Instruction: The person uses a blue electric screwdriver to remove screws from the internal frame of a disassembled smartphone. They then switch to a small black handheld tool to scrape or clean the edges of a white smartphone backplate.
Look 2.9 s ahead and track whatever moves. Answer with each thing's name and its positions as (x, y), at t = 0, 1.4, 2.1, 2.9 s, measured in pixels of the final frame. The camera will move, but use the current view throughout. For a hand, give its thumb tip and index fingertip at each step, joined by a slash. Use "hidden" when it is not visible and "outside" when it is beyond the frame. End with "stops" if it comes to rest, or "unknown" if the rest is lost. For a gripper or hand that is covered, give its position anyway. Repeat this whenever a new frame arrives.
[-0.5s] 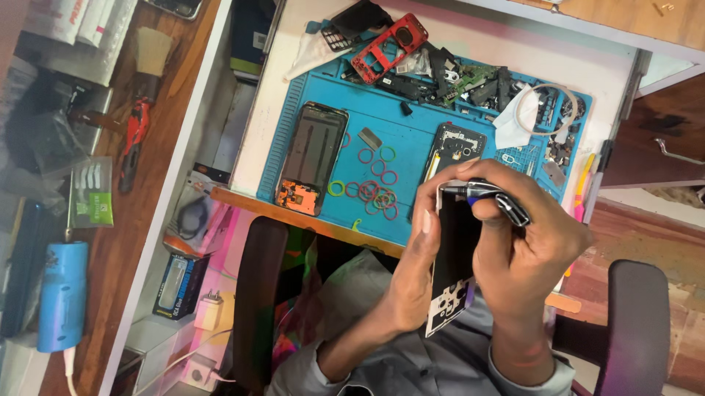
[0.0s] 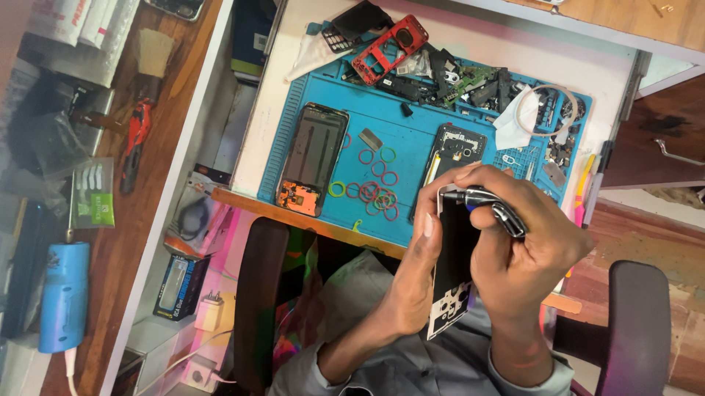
white-edged smartphone backplate with black panel: (452, 260) (459, 245) stops
small black handheld tool with blue collar: (491, 205) (508, 207) (513, 195) (507, 199)
left hand: (426, 219)/(464, 171) (439, 229)/(469, 158) (441, 233)/(457, 153) (451, 243)/(453, 193)
right hand: (472, 183)/(478, 174) (490, 197)/(492, 178) (508, 183)/(499, 171) (497, 184)/(493, 176)

